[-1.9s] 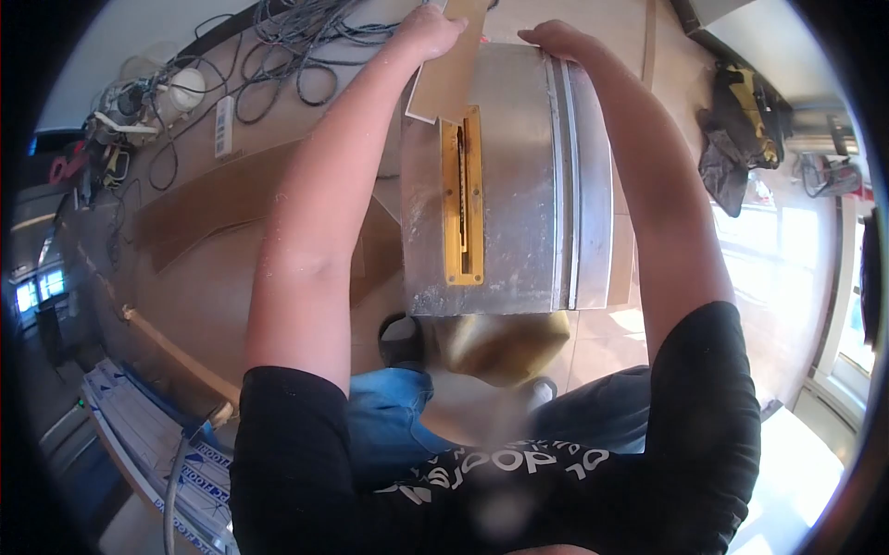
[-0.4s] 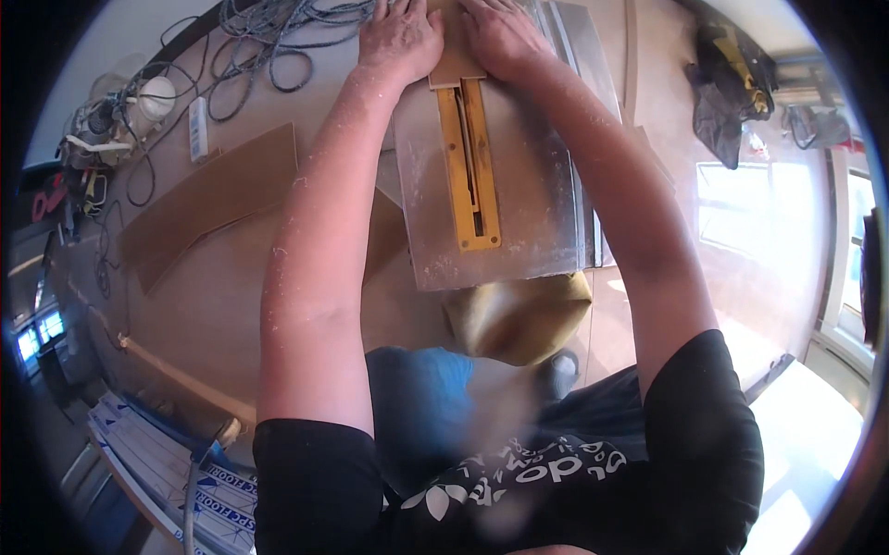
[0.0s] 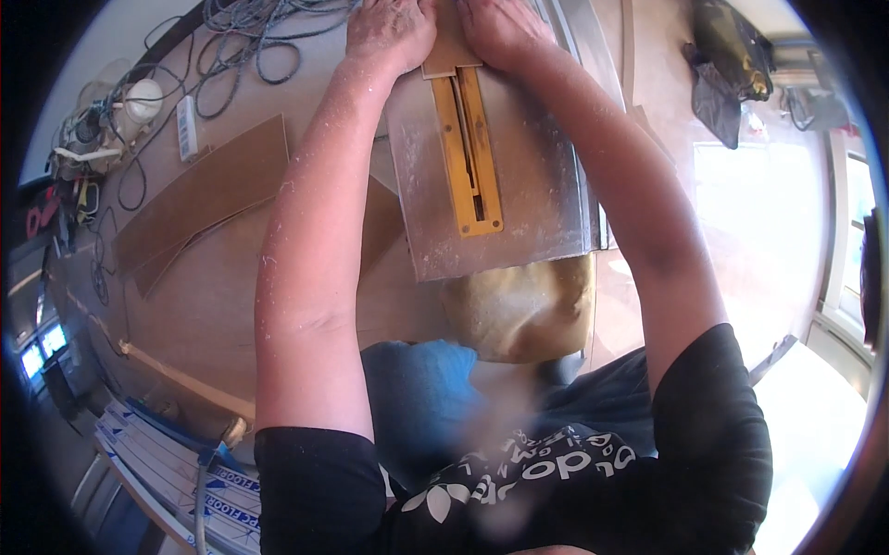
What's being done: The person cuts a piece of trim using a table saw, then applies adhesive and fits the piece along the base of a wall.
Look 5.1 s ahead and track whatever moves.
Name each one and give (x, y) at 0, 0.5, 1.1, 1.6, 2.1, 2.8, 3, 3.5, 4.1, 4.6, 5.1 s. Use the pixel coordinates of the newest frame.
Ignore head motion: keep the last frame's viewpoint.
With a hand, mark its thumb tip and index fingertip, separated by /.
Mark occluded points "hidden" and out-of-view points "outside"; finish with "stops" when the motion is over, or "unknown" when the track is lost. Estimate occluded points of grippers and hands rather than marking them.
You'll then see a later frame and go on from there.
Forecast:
right hand: (463, 1)/outside (459, 0)/outside (461, 3)/outside (457, 9)/outside (459, 6)/outside (462, 11)/outside (459, 10)/outside (459, 6)/outside (446, 8)/outside (463, 12)/outside (455, 11)/outside

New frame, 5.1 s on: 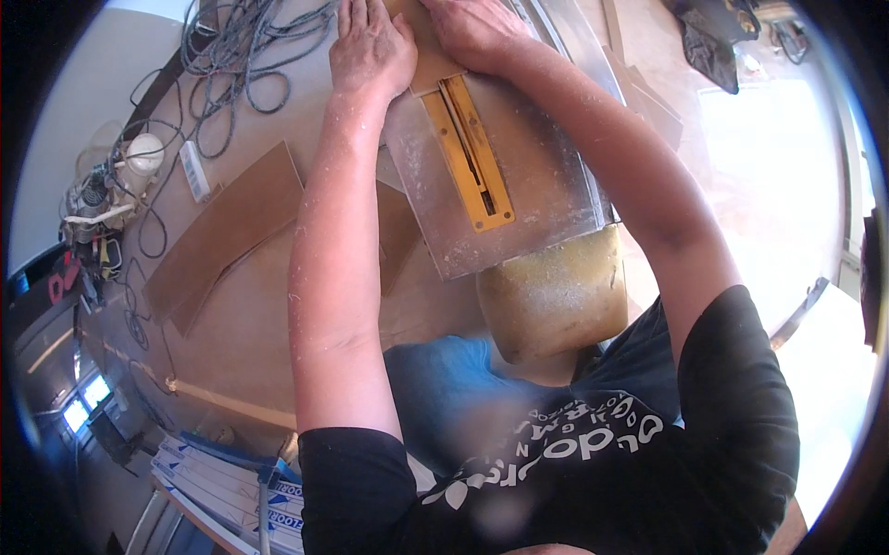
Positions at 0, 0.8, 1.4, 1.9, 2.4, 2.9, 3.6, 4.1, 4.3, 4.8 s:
long notched wood-look plank: (426, 36) (421, 29) (415, 27) outside outside (337, 2) hidden (295, 51) (295, 108) (245, 118)
left hand: (396, 19)/outside (398, 16)/outside (393, 15)/outside outside outside (272, 385)/(263, 362) unknown
right hand: (424, 15)/outside (426, 15)/outside (427, 14)/outside (432, 7)/outside outside outside unknown

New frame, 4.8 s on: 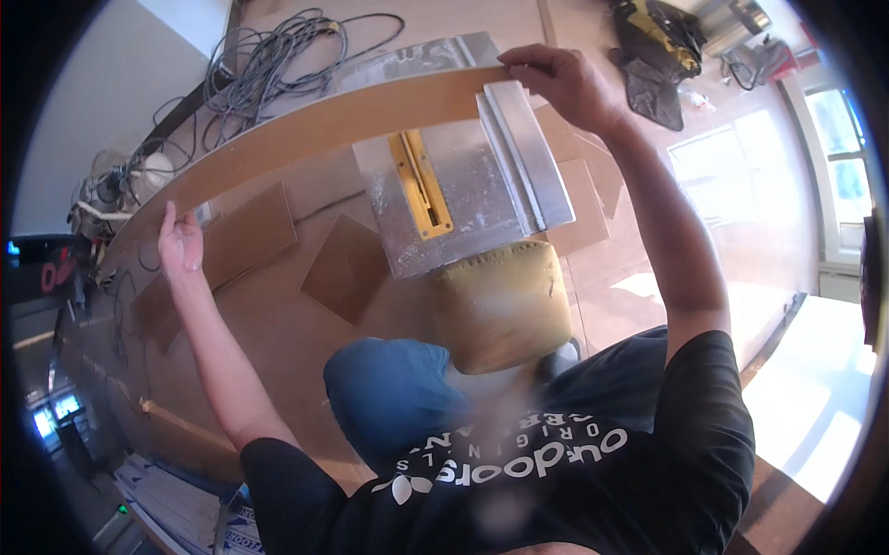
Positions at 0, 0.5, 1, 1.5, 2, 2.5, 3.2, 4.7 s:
long notched wood-look plank: (271, 142) (263, 164) (240, 124) (413, 53) (402, 67) (397, 82) (400, 89) (397, 104)
left hand: (167, 207)/(172, 193) (171, 217)/(175, 210) (110, 116)/(106, 90) outside (398, 15)/(373, 15) (381, 28)/(364, 28) (373, 36)/(365, 42) unknown
right hand: (511, 72)/(504, 61) (452, 84)/(449, 76) (516, 234)/(496, 189) outside (409, 47)/(411, 41) (422, 103)/(429, 99) (434, 131)/(435, 124) (432, 140)/(435, 131)

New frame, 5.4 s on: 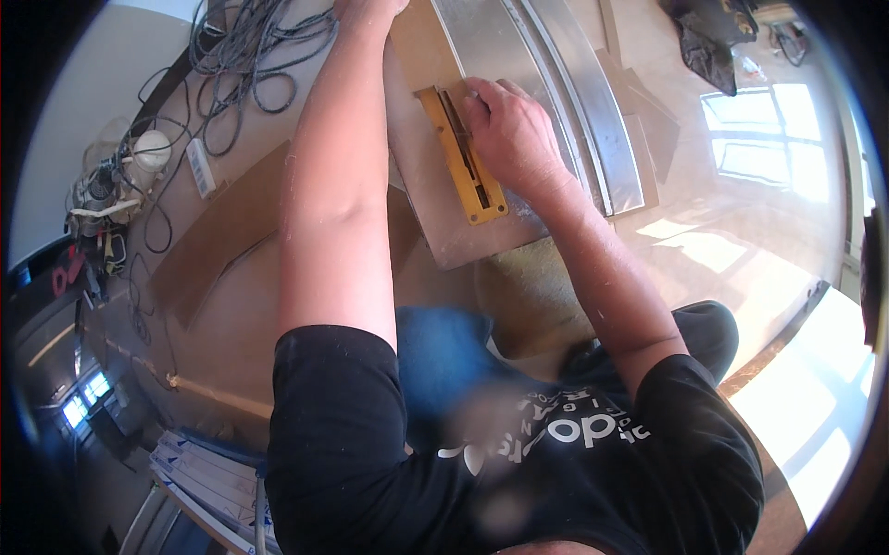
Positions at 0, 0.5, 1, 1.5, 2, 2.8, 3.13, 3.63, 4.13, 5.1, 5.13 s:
long notched wood-look plank: (422, 36) (422, 34) (422, 32) (432, 29) outside outside outside outside (407, 8) (409, 24) (406, 23)
right hand: (475, 99)/(476, 86) (474, 102)/(475, 88) (475, 102)/(475, 91) (479, 103)/(479, 94) (554, 121)/(543, 93) (523, 120)/(515, 61) (494, 78)/(477, 37) (467, 69)/(459, 46) (458, 57)/(449, 39) (453, 60)/(442, 43) (452, 60)/(441, 43)

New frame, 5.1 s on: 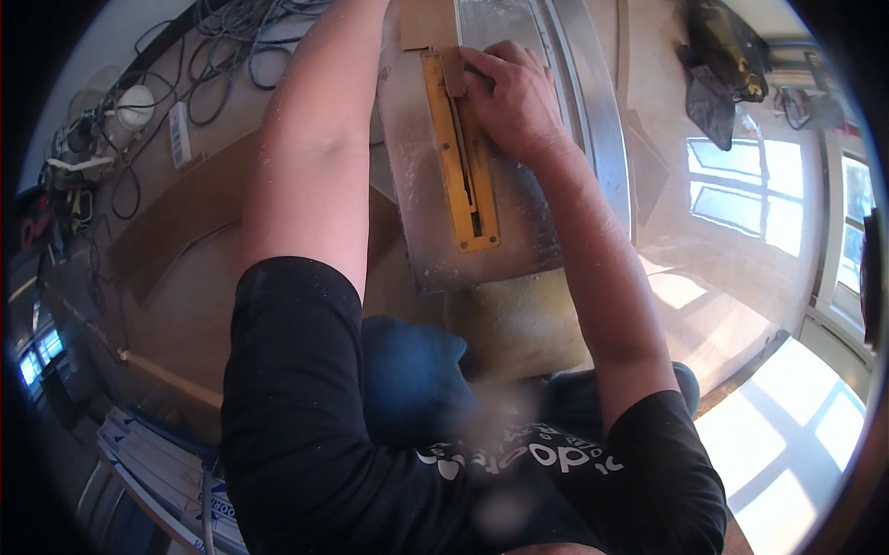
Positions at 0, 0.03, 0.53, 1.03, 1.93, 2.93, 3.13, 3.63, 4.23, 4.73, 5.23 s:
long notched wood-look plank: (428, 21) (425, 20) (427, 23) (425, 26) (435, 37) (437, 52) (437, 50) (436, 8) (656, 51) hidden (79, 297)

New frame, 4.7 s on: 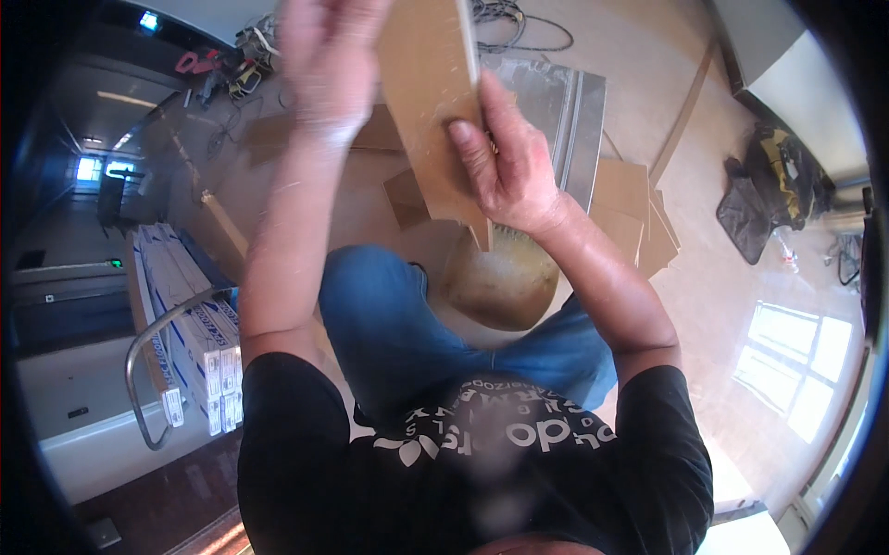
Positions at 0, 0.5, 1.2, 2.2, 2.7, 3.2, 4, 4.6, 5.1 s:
long notched wood-look plank: (428, 69) (302, 81) (380, 99) (399, 101) stops
left hand: outside (229, 79)/(222, 70) (339, 100)/(338, 98) (357, 106)/(354, 104) (356, 106)/(356, 103) (356, 107)/(356, 107) (352, 112)/(351, 112) (359, 103)/(359, 101) (358, 103)/(357, 102)
right hand: (460, 126)/(478, 60) (524, 41)/(519, 32) (522, 85)/(523, 71) (524, 109)/(526, 101) stops

